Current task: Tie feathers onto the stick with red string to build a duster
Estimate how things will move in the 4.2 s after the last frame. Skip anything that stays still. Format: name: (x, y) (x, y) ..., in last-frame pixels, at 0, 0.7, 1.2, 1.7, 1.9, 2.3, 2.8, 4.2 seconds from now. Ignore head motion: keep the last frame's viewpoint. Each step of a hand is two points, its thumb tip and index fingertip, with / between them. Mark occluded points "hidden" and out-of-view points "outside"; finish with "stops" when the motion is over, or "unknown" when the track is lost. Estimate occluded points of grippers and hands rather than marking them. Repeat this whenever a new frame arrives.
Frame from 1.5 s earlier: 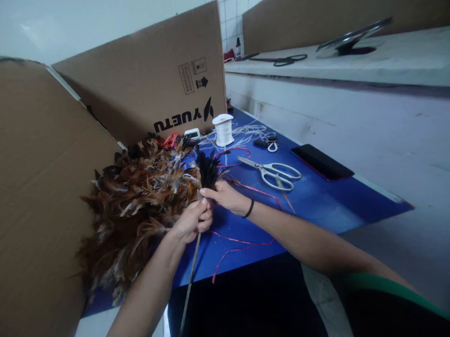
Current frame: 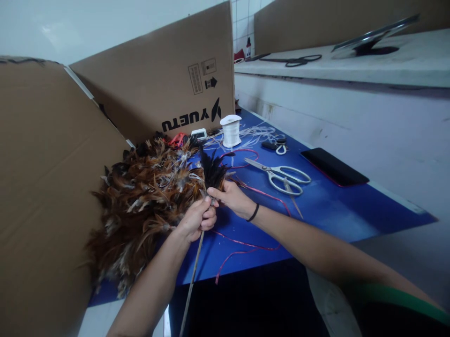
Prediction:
stick with black feather tuft: (205, 222) (203, 222) (204, 225) (201, 224) (192, 220) (189, 219) (188, 219) (181, 217)
left hand: (212, 196)/(216, 205) (209, 196)/(209, 206) (212, 199)/(211, 210) (207, 197)/(206, 208) (195, 190)/(194, 200) (193, 186)/(192, 196) (191, 185)/(191, 195) (180, 182)/(181, 192)
right hand: (207, 189)/(214, 194) (210, 205)/(206, 194) (207, 201)/(203, 199) unknown

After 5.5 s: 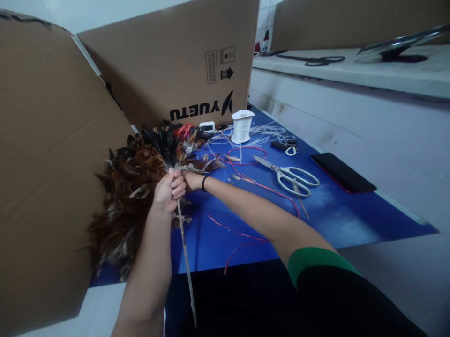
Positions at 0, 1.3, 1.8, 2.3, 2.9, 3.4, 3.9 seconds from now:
stick with black feather tuft: (179, 206) (184, 203) (182, 200) (200, 198) (203, 201) (207, 206) (205, 206)
red string: (294, 206) (294, 206) (302, 211) (297, 224) (298, 216) (293, 217) (290, 209)
left hand: (176, 167)/(177, 176) (178, 169)/(181, 177) (178, 166)/(180, 172) (209, 164)/(207, 174) (211, 169)/(208, 179) (216, 173)/(214, 183) (214, 172)/(212, 182)
right hand: (178, 185)/(178, 185) (212, 164)/(210, 166) (242, 166)/(238, 166) (238, 180)/(237, 177) (231, 151)/(227, 152) (247, 180)/(248, 179) (253, 172)/(251, 174)

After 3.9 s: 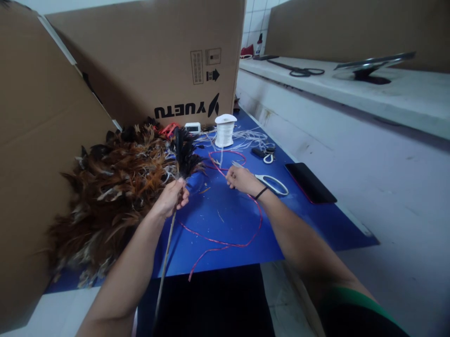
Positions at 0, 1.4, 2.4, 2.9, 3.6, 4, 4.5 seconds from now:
stick with black feather tuft: (174, 212) (170, 208) (166, 204) (158, 200) (159, 193) (161, 192) (167, 195)
red string: (260, 215) (267, 211) (257, 240) (269, 218) stops
bundle of loose white cord: (252, 139) (252, 139) (252, 139) (252, 139) (251, 133) (251, 130) (263, 133)
left hand: (186, 178)/(185, 188) (177, 175)/(178, 185) (172, 173)/(175, 182) (159, 172)/(164, 176) (162, 172)/(168, 176) (165, 173)/(171, 176) (172, 175)/(179, 179)
right hand: (228, 178)/(227, 180) (248, 160)/(243, 157) (221, 169)/(217, 165) (224, 155)/(219, 154) unknown

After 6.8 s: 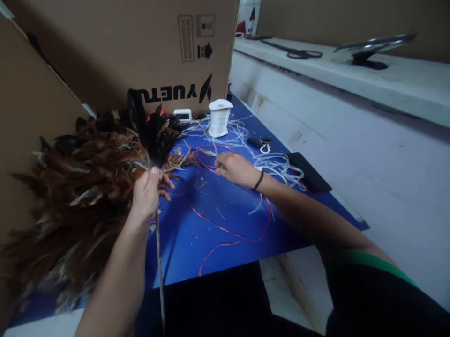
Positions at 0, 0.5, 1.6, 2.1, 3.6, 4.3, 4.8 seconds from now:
stick with black feather tuft: (156, 206) (162, 209) (170, 214) (172, 216) (172, 217) (174, 215) (178, 217)
red string: (269, 211) (260, 199) (225, 207) (219, 207) (205, 180) (201, 181) (200, 184)
left hand: (160, 168)/(164, 178) (170, 168)/(170, 180) (178, 173)/(178, 185) (185, 176)/(184, 188) (184, 178)/(186, 189) (184, 176)/(185, 188) (190, 178)/(189, 189)
right hand: (216, 173)/(215, 174) (216, 219)/(220, 223) (205, 186)/(201, 189) (200, 189)/(199, 191) (214, 180)/(212, 181) (209, 182)/(207, 184) (205, 186)/(204, 188)

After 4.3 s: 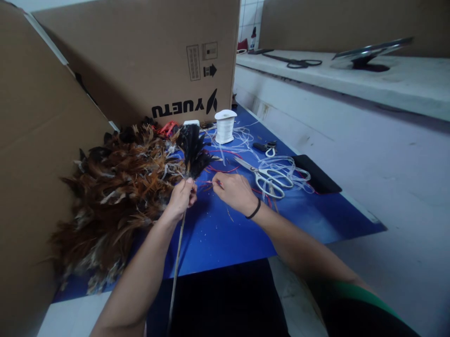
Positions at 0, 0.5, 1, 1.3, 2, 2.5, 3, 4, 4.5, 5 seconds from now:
stick with black feather tuft: (185, 212) (188, 214) (184, 215) (193, 217) (193, 216) (208, 227) (199, 221) (195, 217) (192, 215) (188, 214)
red string: (209, 183) (208, 186) (212, 184) (209, 168) (222, 191) (222, 191) (236, 207) (225, 206) (222, 222) (215, 220)
left hand: (193, 177)/(195, 188) (199, 179)/(198, 189) (202, 184)/(198, 195) (214, 193)/(208, 203) (210, 188)/(206, 203) (229, 210)/(223, 220) (216, 197)/(212, 211) (209, 189)/(206, 201) (206, 183)/(203, 196) (202, 182)/(200, 193)
right hand: (216, 183)/(215, 185) (213, 187)/(211, 188) (220, 179)/(218, 180) (217, 171)/(217, 172) (226, 188)/(232, 190) (218, 188)/(226, 188) (230, 175)/(234, 182) (229, 195)/(224, 202) (221, 192)/(217, 197) (213, 188)/(209, 191)

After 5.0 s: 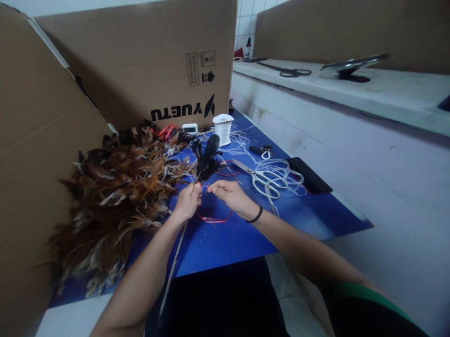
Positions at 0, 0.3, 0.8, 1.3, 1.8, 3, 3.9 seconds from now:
stick with black feather tuft: (188, 214) (189, 215) (190, 212) (195, 213) (198, 216) (202, 222) (204, 222)
red string: (214, 220) (218, 229) (209, 219) (212, 220) (216, 217) (217, 221) (216, 223)
left hand: (201, 183)/(200, 193) (202, 184)/(200, 195) (201, 185)/(202, 195) (201, 190)/(202, 192) (206, 193)/(208, 194) (208, 196)/(209, 197) (195, 190)/(200, 181)
right hand: (212, 189)/(209, 192) (212, 192)/(208, 194) (208, 188)/(204, 190) (205, 186)/(206, 192) (207, 186)/(211, 194) (208, 189)/(218, 196) (208, 187)/(220, 195)

